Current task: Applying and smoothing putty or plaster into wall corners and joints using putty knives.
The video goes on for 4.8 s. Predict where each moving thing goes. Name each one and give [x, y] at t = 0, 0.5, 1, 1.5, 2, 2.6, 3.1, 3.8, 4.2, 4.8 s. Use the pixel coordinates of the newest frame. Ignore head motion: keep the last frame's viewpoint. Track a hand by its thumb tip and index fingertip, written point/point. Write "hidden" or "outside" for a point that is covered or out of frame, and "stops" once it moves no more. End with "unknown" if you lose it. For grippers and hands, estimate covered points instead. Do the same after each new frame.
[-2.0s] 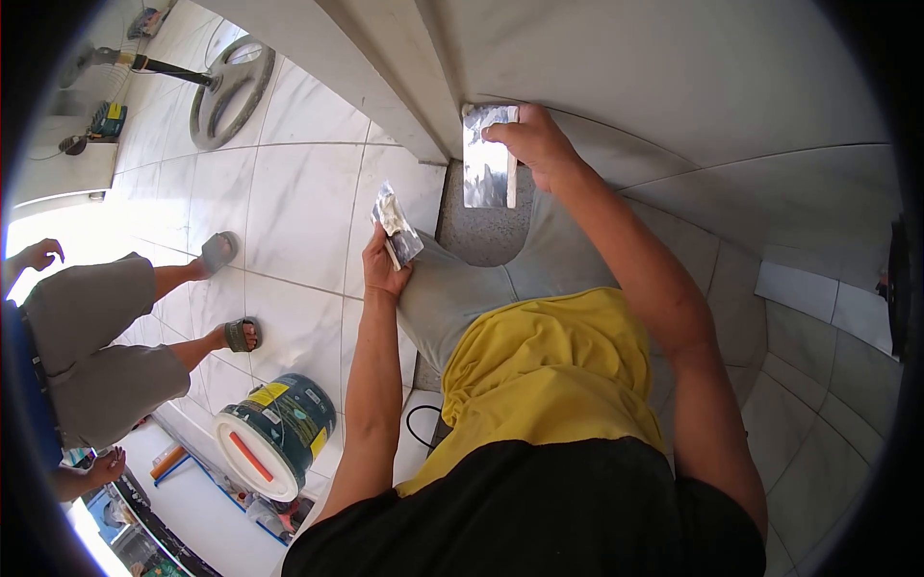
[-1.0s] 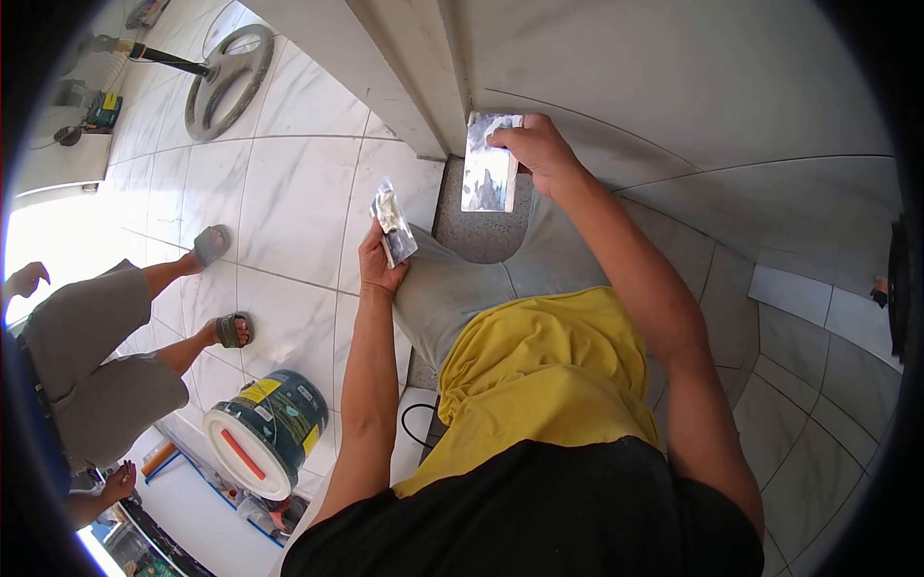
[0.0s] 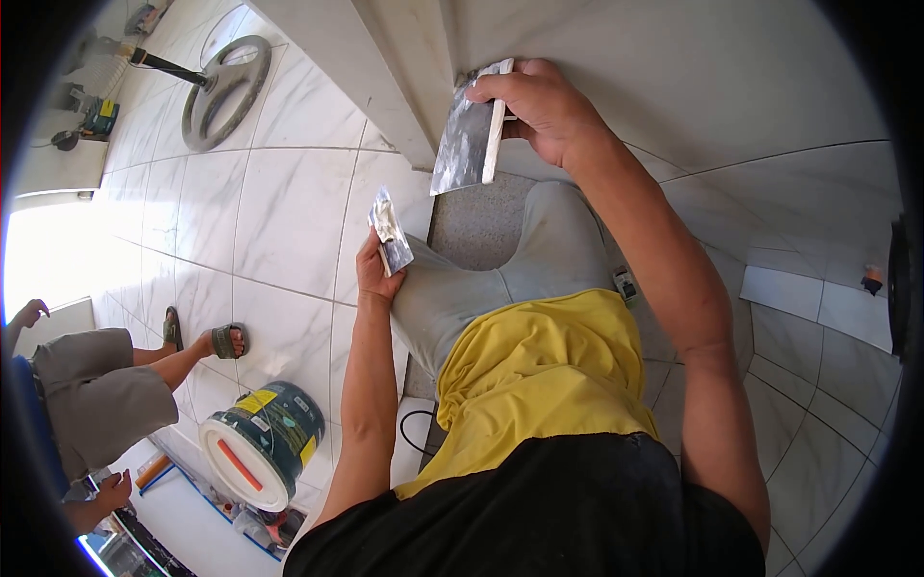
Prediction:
metal putty scraper: [469, 130] [508, 138] [485, 146] [476, 96] [518, 191] [478, 160] [475, 145] [481, 97] [525, 156] [515, 209]
metal putty scraper with putty lump: [390, 231] [390, 232] [391, 233] [397, 234] [442, 256] [408, 256] [409, 250] [417, 251] [432, 249] [433, 242]
left hand: [373, 226]/[386, 220] [373, 227]/[386, 221] [375, 227]/[387, 222] [379, 224]/[395, 217] [421, 221]/[447, 215] [387, 248]/[402, 237] [391, 242]/[405, 231] [397, 241]/[416, 230] [402, 239]/[425, 225] [381, 229]/[410, 206]
right hand: [475, 90]/[475, 93] [519, 98]/[514, 96] [488, 115]/[488, 111] [488, 46]/[480, 46] [508, 256]/[474, 223] [485, 138]/[483, 135] [487, 114]/[491, 109] [503, 44]/[494, 42] [541, 149]/[519, 129] [571, 232]/[540, 207]

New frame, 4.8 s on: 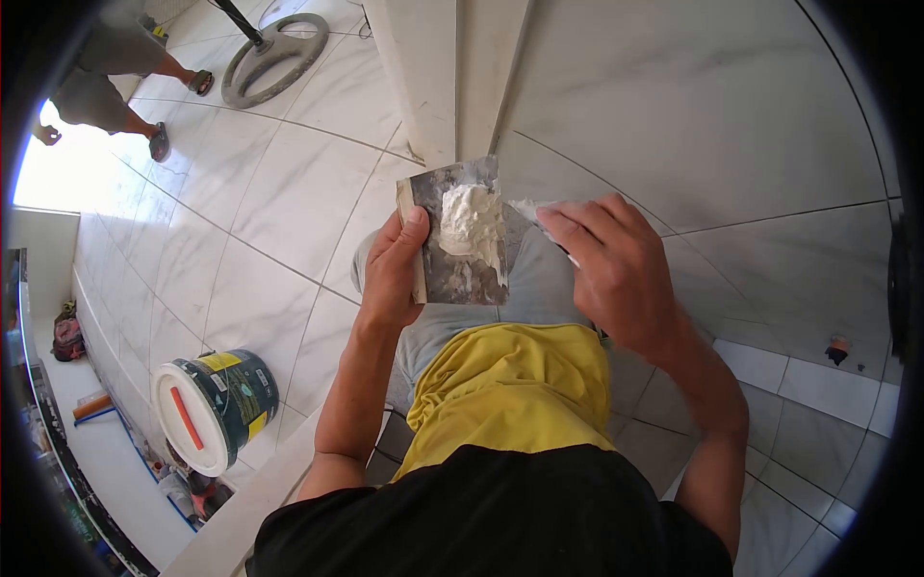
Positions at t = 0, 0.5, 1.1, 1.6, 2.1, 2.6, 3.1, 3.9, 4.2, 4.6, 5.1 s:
metal putty scraper: [537, 216] [563, 222] [538, 148] [536, 122] [555, 62] [531, 159] [545, 121] [531, 139] [557, 92] [584, 35] [541, 209]
metal putty scraper with putty lump: [455, 234] [457, 220] [398, 228] [403, 231] [403, 232] [401, 233] [401, 233] [401, 234] [403, 233] [405, 233] [453, 244]
left hand: [415, 210]/[442, 199] [422, 191]/[445, 183] [384, 222]/[399, 217] [386, 222]/[402, 219] [387, 224]/[401, 222] [388, 223]/[402, 218] [389, 224]/[402, 220] [386, 226]/[399, 224] [389, 222]/[401, 223] [392, 222]/[406, 220] [432, 222]/[455, 222]
right hand: [577, 245]/[558, 218] [560, 263]/[536, 242] [555, 119]/[546, 114] [553, 79]/[548, 82] outside/[576, 9] [555, 124]/[545, 127] [574, 79]/[568, 80] [553, 99]/[547, 104] [587, 44]/[577, 50] outside [532, 253]/[509, 224]

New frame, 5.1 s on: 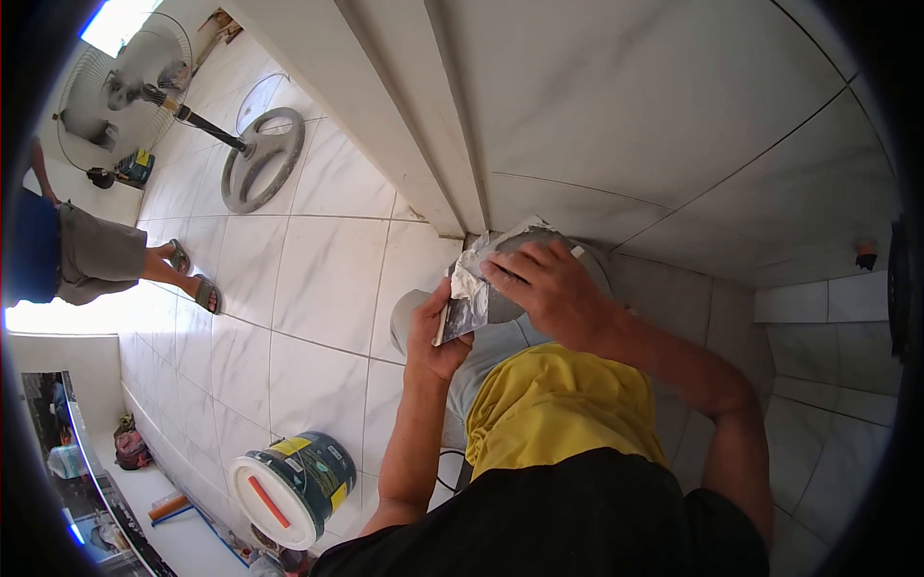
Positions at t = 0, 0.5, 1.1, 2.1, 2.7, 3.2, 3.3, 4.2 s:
metal putty scraper: [520, 248] [499, 217] [496, 153] [529, 233] [765, 222] hidden hidden hidden
metal putty scraper with putty lump: [463, 297] [439, 306] [441, 308] [460, 291] [379, 290] hidden hidden hidden
left hand: [440, 283]/[459, 278] [421, 299]/[433, 289] [424, 303]/[439, 293] [431, 287]/[449, 276] [316, 306]/[355, 253] unknown
right hand: [525, 289]/[495, 271] [499, 205]/[506, 198] [497, 137]/[500, 134] [543, 269]/[505, 262] [741, 175]/[725, 187] unknown

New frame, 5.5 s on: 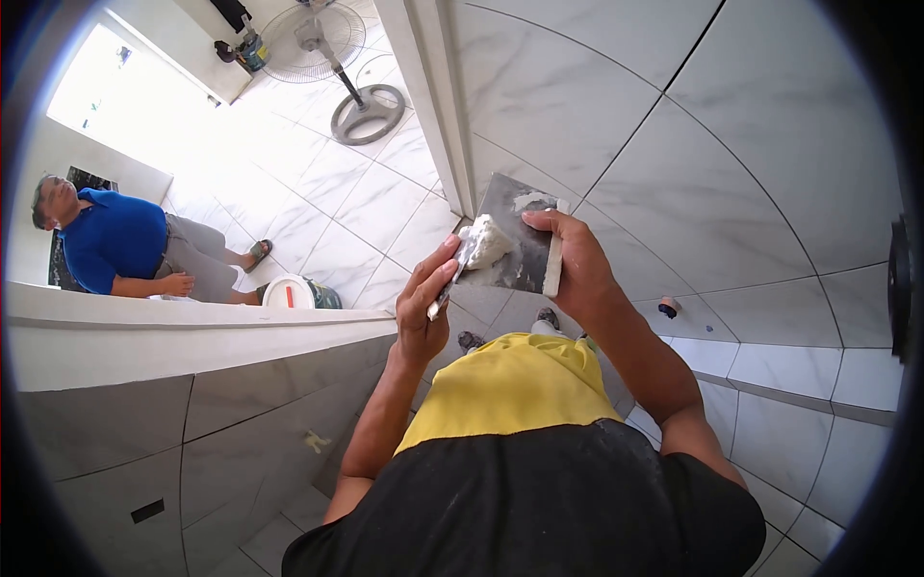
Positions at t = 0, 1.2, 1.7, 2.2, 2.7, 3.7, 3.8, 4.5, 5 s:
metal putty scraper: [520, 235] [538, 192] [564, 153] [506, 159] [477, 195] [473, 201] [470, 198] [466, 186] [463, 171]
metal putty scraper with putty lump: [462, 263] [452, 205] [488, 191] [424, 138] [377, 178] [365, 201] stops
left hand: [449, 287]/[459, 263] [418, 188]/[440, 184] [469, 159]/[480, 163] [410, 119]/[424, 122] [363, 162]/[375, 164] [351, 186]/[361, 190] [351, 184]/[362, 188] stops
right hand: [534, 213]/[518, 211] [559, 223]/[545, 189] [602, 167]/[577, 145] [545, 168]/[531, 156] [478, 185]/[479, 183] [474, 193]/[480, 186] [472, 188]/[478, 183] [468, 177]/[472, 172] [464, 161]/[469, 157]

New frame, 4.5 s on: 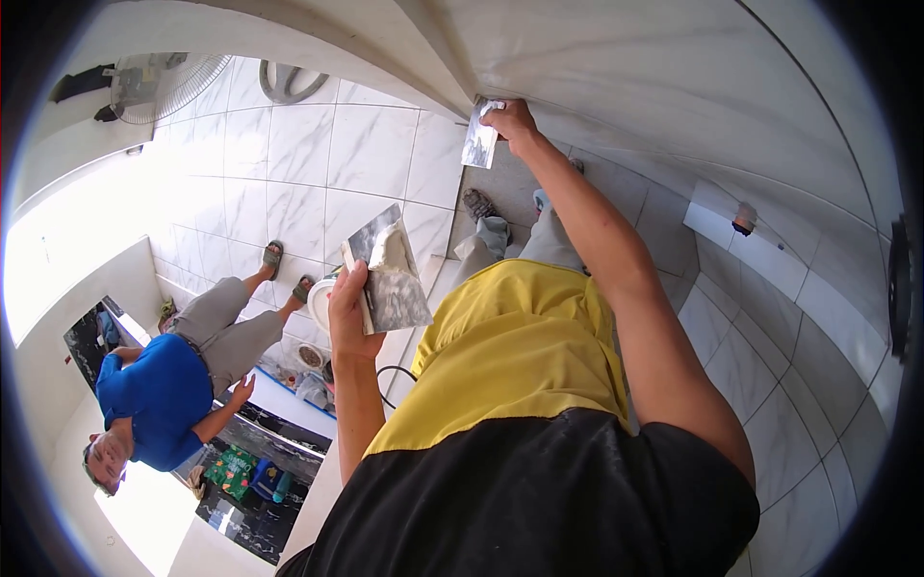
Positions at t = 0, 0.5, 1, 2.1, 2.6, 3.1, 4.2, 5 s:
metal putty scraper: [482, 133] [479, 131] [473, 132] [492, 135] [485, 132] [484, 129] [470, 114] [488, 153]
metal putty scraper with putty lump: [387, 271] [386, 270] [390, 268] [376, 289] [374, 280] [377, 270] [378, 250] [385, 244]
left hand: [358, 264]/[373, 250] [358, 263]/[374, 249] [364, 258]/[379, 247] [348, 284]/[360, 268] [348, 275]/[361, 259] [348, 267]/[362, 253] [353, 243]/[369, 232] [362, 234]/[381, 224]
right hand: [481, 121]/[482, 110] [476, 117]/[478, 106] [470, 112]/[473, 108] [489, 123]/[491, 109] [485, 116]/[488, 106] [484, 112]/[485, 98] [469, 88]/[473, 78] [486, 135]/[472, 114]

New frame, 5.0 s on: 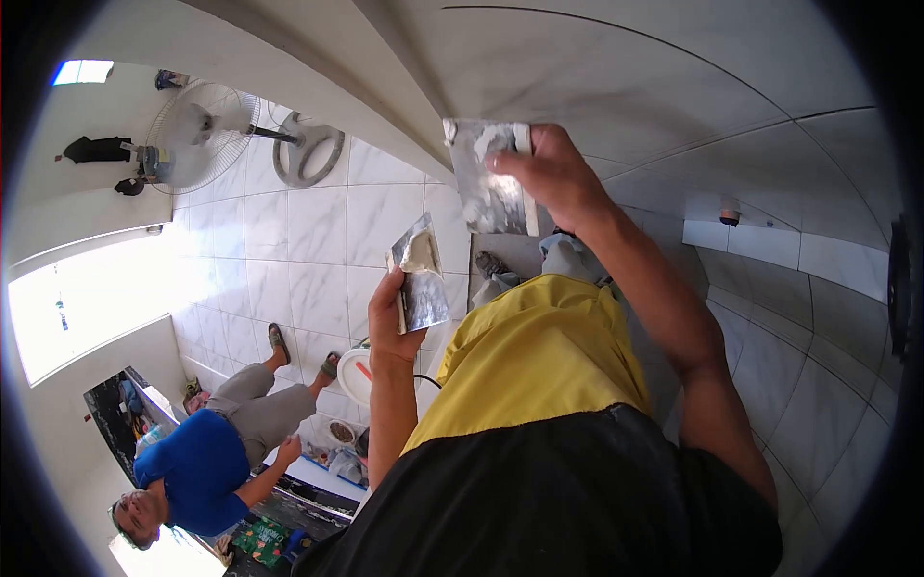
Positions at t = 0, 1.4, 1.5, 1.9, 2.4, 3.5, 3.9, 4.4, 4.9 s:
metal putty scraper: [492, 176] [485, 182] [486, 181] [485, 173] [487, 163] [598, 235] [630, 184] [646, 256] [618, 224]
metal putty scraper with putty lump: [417, 276] [363, 302] [364, 300] [362, 284] [369, 273] [580, 283] [510, 280] [574, 311] [586, 321]
left hand: [397, 268]/[412, 259] [342, 302]/[353, 288] [341, 296]/[353, 283] [342, 280]/[354, 271] [347, 272]/[361, 256] [575, 316]/[572, 267] [506, 309]/[502, 287] [534, 327]/[539, 276] [543, 340]/[569, 305]
right hand: [489, 162]/[476, 150] [483, 169]/[484, 163] [484, 167]/[484, 160] [483, 156]/[483, 144] [486, 140]/[485, 129] [612, 196]/[591, 198] [662, 149]/[637, 137] [659, 324]/[642, 278] [652, 237]/[623, 210]

